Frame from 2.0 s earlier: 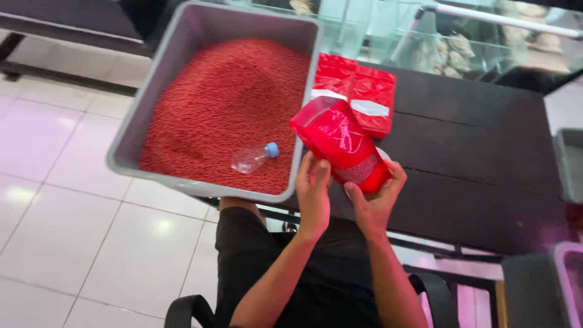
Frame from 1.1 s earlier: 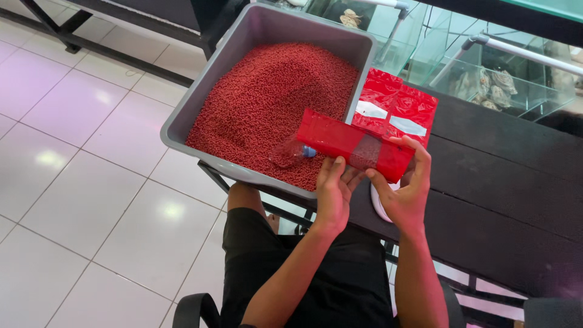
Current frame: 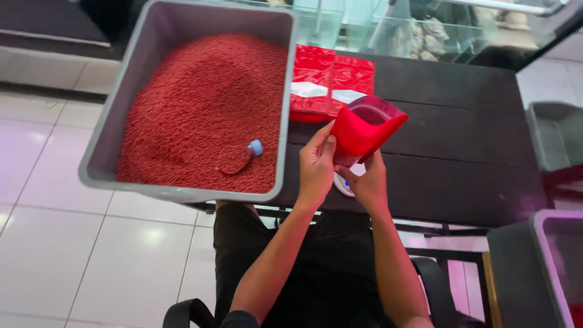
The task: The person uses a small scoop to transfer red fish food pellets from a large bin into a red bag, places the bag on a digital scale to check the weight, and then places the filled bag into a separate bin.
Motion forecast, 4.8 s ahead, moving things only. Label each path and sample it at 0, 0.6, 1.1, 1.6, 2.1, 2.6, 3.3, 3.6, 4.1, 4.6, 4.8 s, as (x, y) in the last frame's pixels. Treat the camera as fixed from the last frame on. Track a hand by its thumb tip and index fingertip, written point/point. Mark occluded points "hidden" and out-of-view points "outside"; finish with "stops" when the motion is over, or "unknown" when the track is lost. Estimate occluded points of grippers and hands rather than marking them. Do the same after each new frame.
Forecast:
red pouch filled with pellets: (363, 132) (377, 146) (373, 147) (373, 147) (354, 136) (305, 135) (294, 136) (293, 136) (294, 137) (348, 133) (375, 144)
left hand: (336, 136)/(342, 119) (356, 147)/(356, 123) (320, 148)/(326, 139) (343, 151)/(344, 135) (332, 142)/(335, 137) (287, 148)/(279, 132) (287, 156)/(280, 137) (288, 156)/(281, 138) (295, 159)/(276, 135) (324, 140)/(325, 123) (349, 143)/(357, 131)
right hand: (333, 169)/(356, 146) (362, 169)/(387, 146) (406, 168)/(406, 157) (383, 167)/(388, 159) (375, 172)/(388, 152) (325, 169)/(364, 134) (315, 158)/(333, 116) (313, 157)/(331, 116) (312, 162)/(335, 124) (330, 174)/(355, 142) (344, 173)/(372, 147)

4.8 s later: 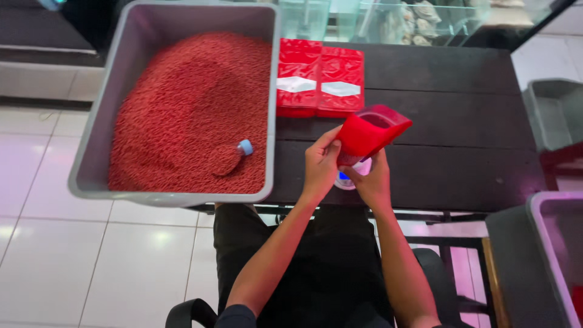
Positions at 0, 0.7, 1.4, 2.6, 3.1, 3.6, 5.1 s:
red pouch filled with pellets: (367, 137) (362, 138) (362, 138) (295, 136) (273, 133) (269, 133) (360, 132)
left hand: (340, 138)/(347, 125) (327, 149)/(331, 124) (316, 154)/(321, 136) (282, 147)/(281, 139) (277, 162)/(258, 143) (278, 158)/(255, 139) (334, 135)/(339, 121)
right hand: (339, 168)/(365, 140) (392, 159)/(396, 144) (390, 162)/(395, 150) (344, 177)/(348, 145) (293, 155)/(316, 114) (291, 152)/(308, 110) (343, 160)/(364, 134)

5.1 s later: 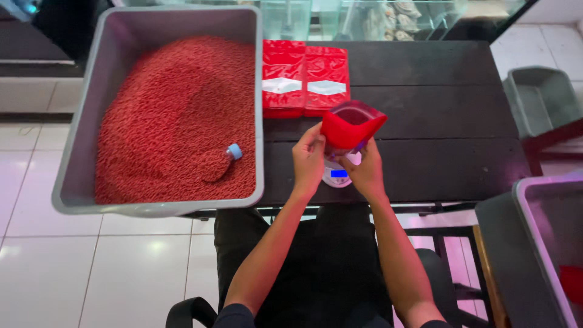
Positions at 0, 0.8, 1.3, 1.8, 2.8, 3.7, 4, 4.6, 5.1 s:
red pouch filled with pellets: (349, 130) (349, 132) (349, 132) (349, 132) (329, 155) (341, 176) (348, 176) (370, 184) (373, 188)
left hand: (324, 135)/(328, 121) (304, 149)/(309, 137) (305, 149)/(310, 137) (324, 147)/(323, 133) (300, 153)/(302, 148) (339, 166)/(339, 162) (354, 168)/(353, 162) (378, 173)/(377, 170) (378, 175)/(377, 173)
right hand: (334, 159)/(353, 132) (380, 160)/(388, 147) (376, 160)/(381, 148) (367, 156)/(371, 143) (349, 149)/(348, 144) (341, 172)/(349, 155) (355, 169)/(358, 165) (379, 173)/(381, 171) (381, 175)/(385, 174)

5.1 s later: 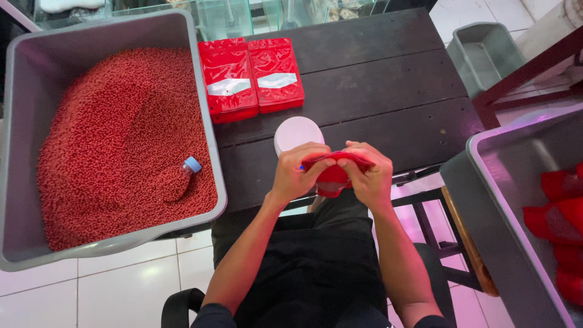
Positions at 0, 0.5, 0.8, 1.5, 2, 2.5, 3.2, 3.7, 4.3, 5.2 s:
red pouch filled with pellets: (333, 172) (329, 169) (328, 168) (338, 176) (365, 170) (470, 162) outside (569, 264) outside outside
left hand: (334, 160)/(332, 157) (323, 155)/(328, 152) (322, 154)/(330, 145) (332, 168)/(336, 159) (355, 158)/(362, 150) (443, 150)/(447, 121) outside (557, 246)/(551, 249) (548, 243)/outside (539, 209)/(560, 201)
right hand: (337, 158)/(341, 157) (345, 156)/(345, 155) (344, 160)/(344, 155) (356, 167)/(346, 163) (357, 184)/(373, 145) (428, 177)/(456, 164) (576, 259)/outside (545, 275)/(531, 273) (528, 260)/(555, 244) (552, 229)/(578, 211)

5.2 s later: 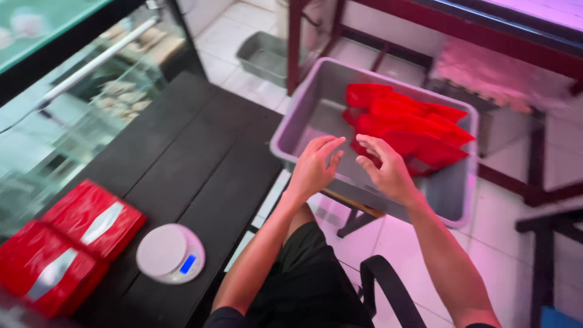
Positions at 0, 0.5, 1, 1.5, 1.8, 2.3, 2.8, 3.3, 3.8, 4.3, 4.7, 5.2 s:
empty red pouch with window: (94, 218) (94, 218) (94, 218) (94, 218) (94, 220) (149, 230) (152, 274) (141, 305) (123, 317) (122, 319) (140, 324) (127, 317)
left hand: (342, 154)/(345, 140) (222, 199)/(220, 187) (147, 279)/(142, 269) (135, 308)/(136, 299) (134, 313)/(137, 301) (138, 295)/(109, 294) (160, 282)/(154, 275) (157, 305)/(145, 289) (161, 299)/(139, 291) (170, 290)/(136, 296) (169, 293)/(141, 294) (171, 287)/(129, 285)
right hand: (357, 159)/(358, 137) (239, 193)/(233, 185) (129, 234)/(116, 230) (124, 233)/(126, 228) (125, 229)/(123, 228) (164, 193)/(155, 193) (163, 276)/(147, 248) outside/(129, 305) (165, 309)/(137, 299) (168, 293)/(158, 298) (171, 280)/(160, 282) (172, 276)/(159, 284)

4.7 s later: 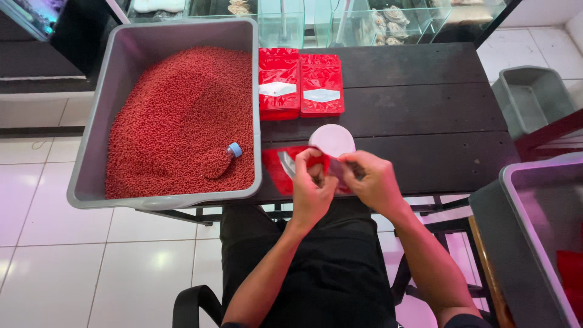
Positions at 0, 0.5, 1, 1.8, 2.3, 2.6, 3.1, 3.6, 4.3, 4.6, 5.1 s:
empty red pouch with window: (301, 169) (302, 156) (313, 138) (323, 129) (323, 129) (327, 131) (352, 131) (339, 137) (341, 132) (313, 142) (174, 120)
left hand: (329, 172)/(318, 154) (336, 170)/(323, 141) (355, 156)/(354, 126) (291, 119)/(273, 102) (288, 119)/(279, 110) (288, 121)/(280, 116) (301, 140)/(302, 142) (292, 143)/(291, 130) (324, 160)/(302, 117) (319, 176)/(322, 106) (201, 144)/(158, 96)
right hand: (344, 167)/(339, 160) (348, 166)/(339, 161) (354, 159)/(341, 141) (363, 163)/(348, 136) (362, 167)/(347, 139) (354, 165)/(343, 142) (402, 132)/(384, 127) (372, 145)/(369, 160) (362, 151)/(366, 150) (312, 178)/(332, 163) (237, 125)/(229, 108)

